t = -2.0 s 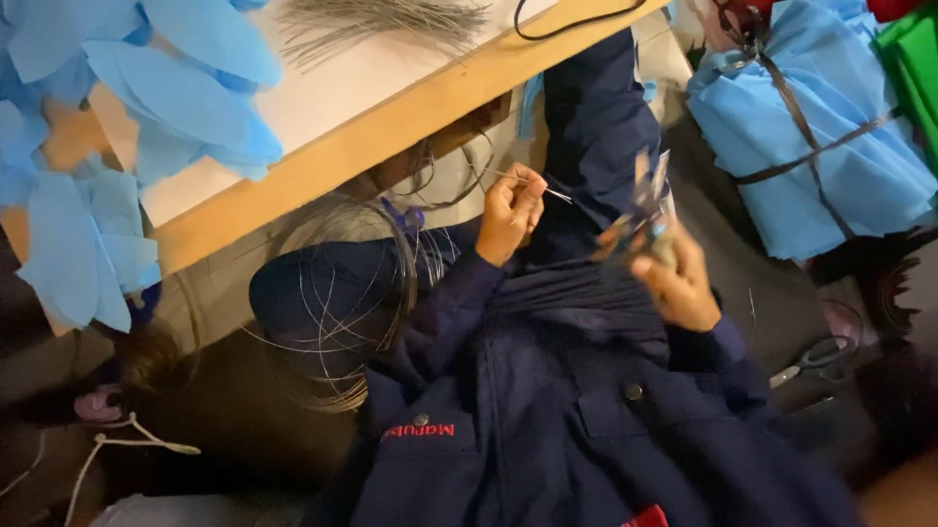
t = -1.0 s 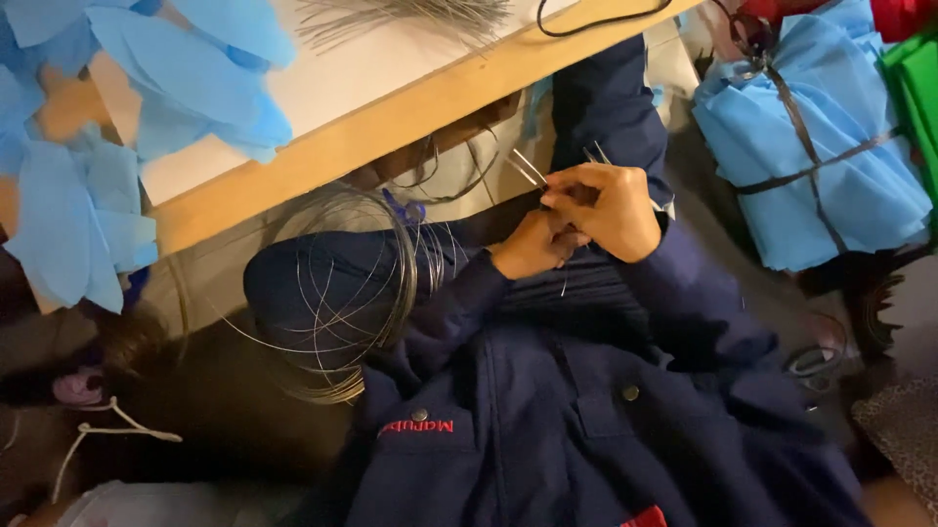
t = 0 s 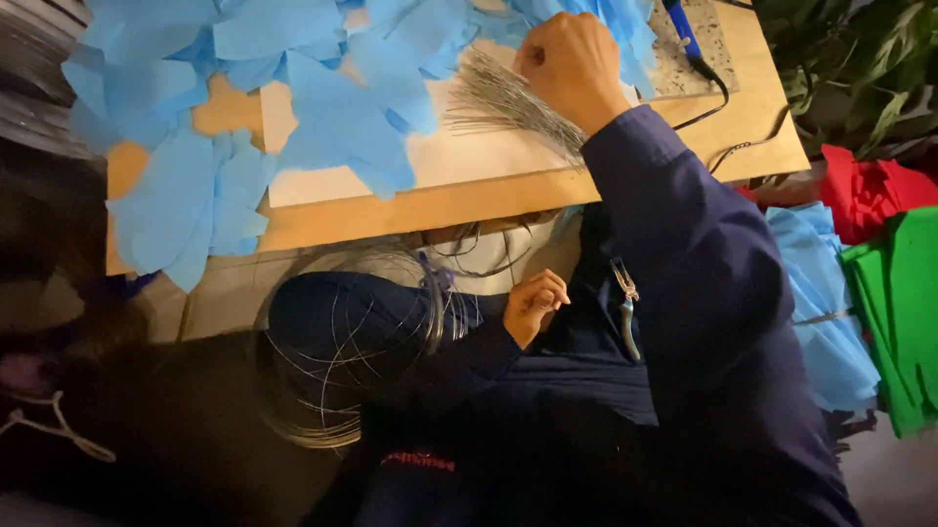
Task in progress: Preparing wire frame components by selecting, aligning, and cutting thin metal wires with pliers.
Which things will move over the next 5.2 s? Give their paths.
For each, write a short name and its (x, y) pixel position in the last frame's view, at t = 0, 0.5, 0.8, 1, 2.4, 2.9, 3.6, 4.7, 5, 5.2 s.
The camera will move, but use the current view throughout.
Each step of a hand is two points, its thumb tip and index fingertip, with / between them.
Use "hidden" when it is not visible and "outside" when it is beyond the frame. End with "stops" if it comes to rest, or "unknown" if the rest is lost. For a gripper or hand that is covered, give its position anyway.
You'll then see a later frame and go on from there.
coil of thin metal wire: (349, 343) (369, 325) (377, 322) (384, 326) (407, 322) stops
short straight wire piece: hidden (654, 182) (620, 243) (619, 255) (656, 227) (606, 233) (610, 236) stops
left hand: (558, 293)/(564, 306) (572, 266)/(577, 278) (584, 257)/(582, 269) (583, 257)/(586, 268) (614, 221)/(612, 219) (603, 224)/(601, 224) (607, 230)/(608, 229) (613, 234)/(614, 233) stops
right hand: (537, 56)/(528, 63) (659, 189)/(661, 189) (602, 260)/(608, 257) (592, 258)/(604, 262) (660, 241)/(655, 218) (600, 242)/(604, 234) (606, 250)/(605, 240) (600, 245)/(604, 242) stops

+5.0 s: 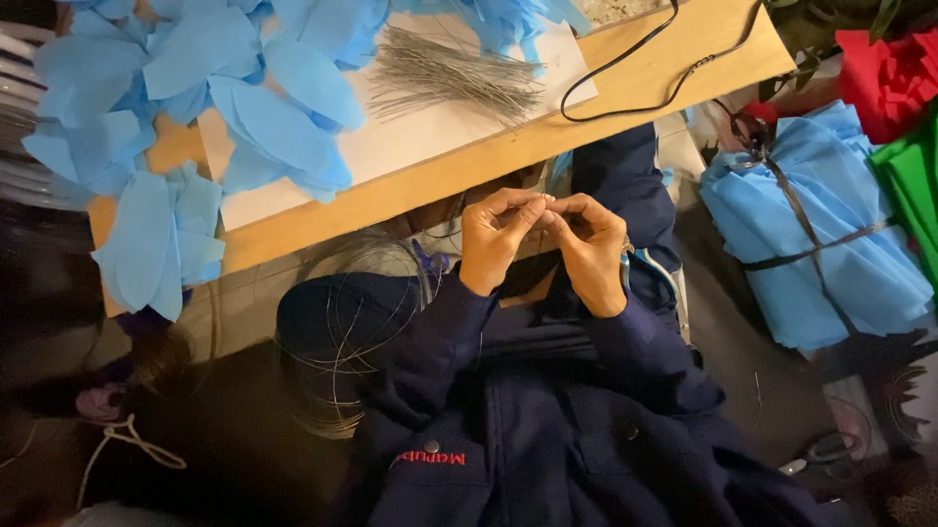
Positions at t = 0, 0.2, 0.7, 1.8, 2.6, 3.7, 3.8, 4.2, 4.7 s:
blue-handled needle-nose pliers: (627, 246) (627, 246) (627, 246) (627, 246) hidden (625, 238) (625, 240) (642, 256) (556, 280)
coil of thin metal wire: (353, 331) (353, 331) (354, 330) (373, 312) (366, 328) (375, 329) stops
short straight wire piece: (547, 203) (547, 204) (543, 205) (455, 175) (478, 244) (477, 261) (472, 257) (467, 258) (456, 256)
left hand: (545, 203)/(546, 200) (545, 204)/(549, 202) (545, 200)/(545, 204) (444, 165)/(456, 170) (540, 241)/(539, 246) (509, 243)/(514, 248) (501, 240)/(506, 244) (501, 238)/(507, 242) (492, 234)/(497, 240)
right hand: (535, 213)/(540, 211) (533, 214)/(538, 211) (532, 217)/(538, 219) (513, 245)/(511, 241) (548, 254)/(548, 254) (609, 247)/(632, 226) (607, 275)/(641, 257) (639, 288)/(656, 280) (564, 332)/(551, 317)

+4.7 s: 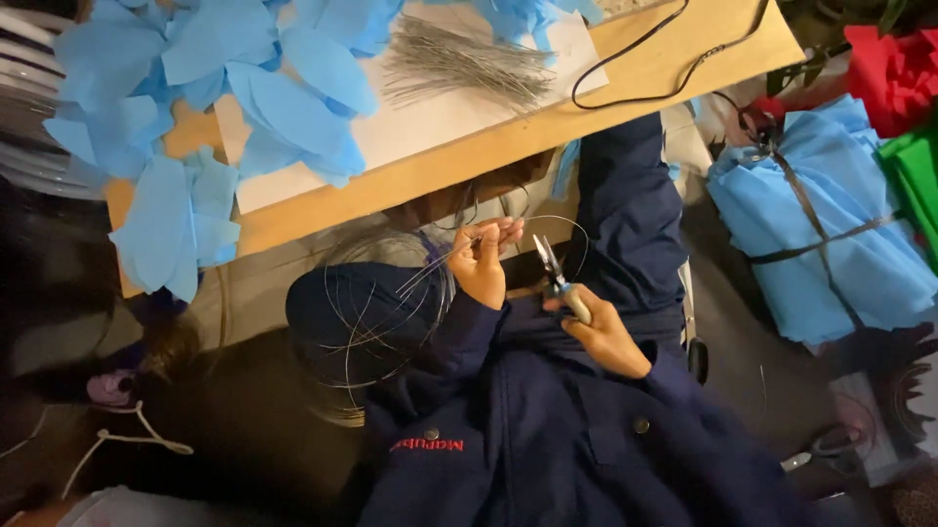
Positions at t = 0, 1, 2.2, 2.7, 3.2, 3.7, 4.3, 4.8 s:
blue-handled needle-nose pliers: (555, 274) (543, 238) (543, 240) (563, 276) (635, 245) (657, 251) (542, 257) (534, 245)
short straight wire piece: (454, 249) (467, 261) (460, 264) (456, 255) (461, 263) (456, 259) (452, 270) (451, 271)
left hand: (491, 227)/(496, 233) (502, 239)/(507, 244) (505, 242)/(509, 243) (494, 229)/(498, 232) (500, 237)/(504, 238) (493, 236)/(497, 237) (487, 241)/(492, 244) (490, 244)/(493, 248)
right hand: (563, 325)/(549, 310) (540, 285)/(537, 284) (544, 288)/(542, 281) (569, 319)/(572, 314) (625, 268)/(670, 260) (646, 286)/(649, 282) (545, 310)/(538, 290) (531, 299)/(528, 284)

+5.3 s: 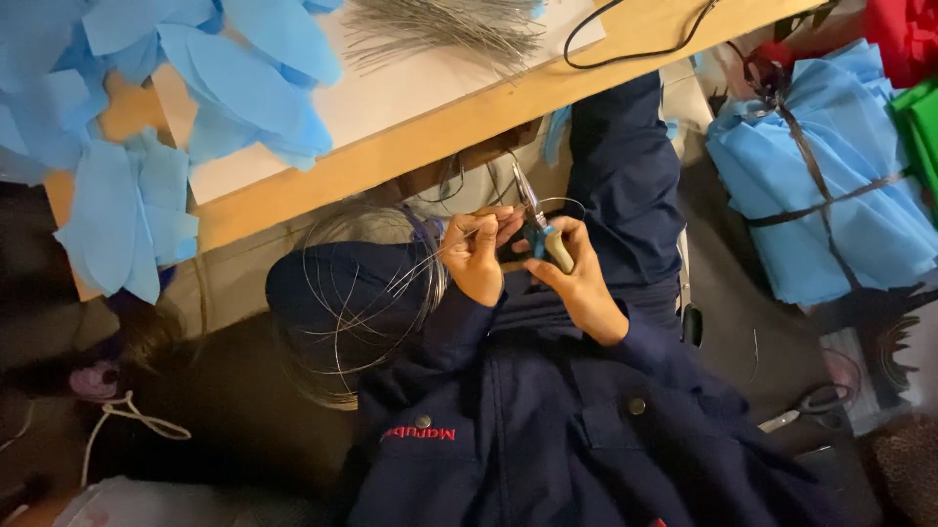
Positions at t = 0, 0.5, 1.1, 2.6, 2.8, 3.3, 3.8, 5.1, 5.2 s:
blue-handled needle-nose pliers: (538, 217) (544, 217) (558, 215) (623, 205) stops
coil of thin metal wire: (361, 305) (365, 300) (364, 307) (361, 311) (362, 306) (354, 306) (332, 314) (329, 306) (332, 301)
small bunch of short wire pieces: hidden hidden (481, 234) (543, 214) (546, 213) (525, 202) (464, 42) hidden hidden
left hand: (490, 217)/(493, 223) (500, 218)/(506, 225) (499, 221)/(504, 223) (563, 216)/(565, 224) (569, 219)/(571, 227) (583, 241)/(578, 260) (524, 213)/(546, 220) (511, 156)/(521, 182) (530, 151)/(531, 183)
right hand: (529, 260)/(548, 232) (527, 258)/(537, 266) (542, 256)/(544, 264) (597, 244)/(624, 232) (618, 229)/(619, 219) (527, 212)/(529, 196) (464, 38)/(473, 39) (540, 146)/(530, 143) (543, 142)/(535, 136)

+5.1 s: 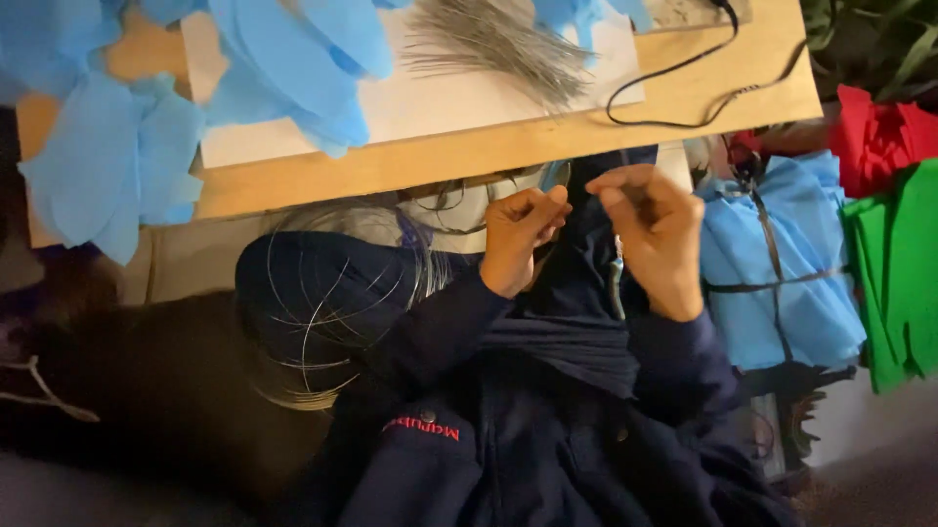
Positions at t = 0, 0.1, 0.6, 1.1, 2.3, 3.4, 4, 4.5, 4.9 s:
coil of thin metal wire: (349, 305) (358, 300) (367, 306) (375, 327) (369, 329) (373, 317) (365, 295) (376, 319) (379, 296)
short straight wire piece: hidden (627, 161) (679, 181) (661, 194) (579, 201) (551, 208) (522, 193) (525, 197) (504, 225)
left hand: (561, 191)/(563, 217) (584, 190)/(577, 220) (629, 196)/(609, 227) (614, 212)/(600, 243) (580, 206)/(580, 204) (558, 196)/(561, 202) (530, 182)/(535, 194) (497, 179)/(506, 188) (540, 229)/(541, 230)
right hand: (603, 189)/(595, 185) (611, 187)/(604, 180) (673, 170)/(665, 188) (656, 180)/(645, 201) (578, 223)/(580, 212) (548, 233)/(546, 232) (532, 262)/(534, 249) (580, 233)/(581, 230) (557, 240)/(560, 238)

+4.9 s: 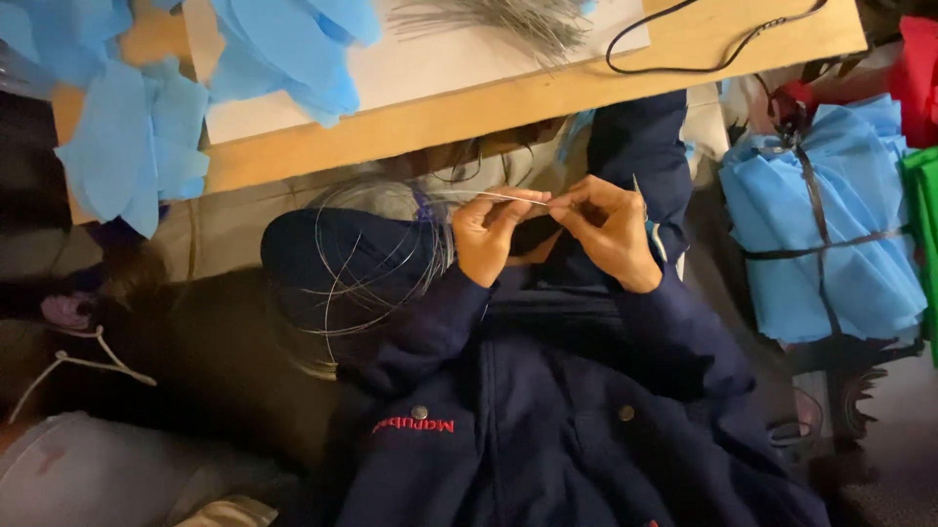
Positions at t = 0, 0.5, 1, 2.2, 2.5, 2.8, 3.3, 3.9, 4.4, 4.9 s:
blue-handled needle-nose pliers: (643, 209) (643, 209) hidden (640, 218) (637, 223) (619, 258) (550, 250) (555, 225) stops
coil of thin metal wire: (372, 269) (361, 273) (364, 279) (373, 286) stops
short straight wire piece: (495, 195) (469, 191) (467, 191) (469, 229) (467, 230) (460, 230) (457, 240) (463, 240) stops
left hand: (530, 197)/(532, 197) (488, 186)/(494, 193) (496, 183)/(501, 190) (515, 207)/(517, 211) (512, 209)/(514, 211) (507, 208)/(509, 212) (505, 209)/(507, 215) (509, 214)/(512, 221) (513, 217)/(511, 226) (518, 222)/(516, 232)
right hand: (553, 208)/(555, 205) (544, 223)/(553, 196) (575, 205)/(565, 200) (608, 266)/(641, 258) (614, 258)/(641, 252) (598, 308)/(610, 295) (553, 311)/(542, 291) (539, 278)/(536, 261) (538, 275)/(536, 264) (536, 268)/(547, 258)

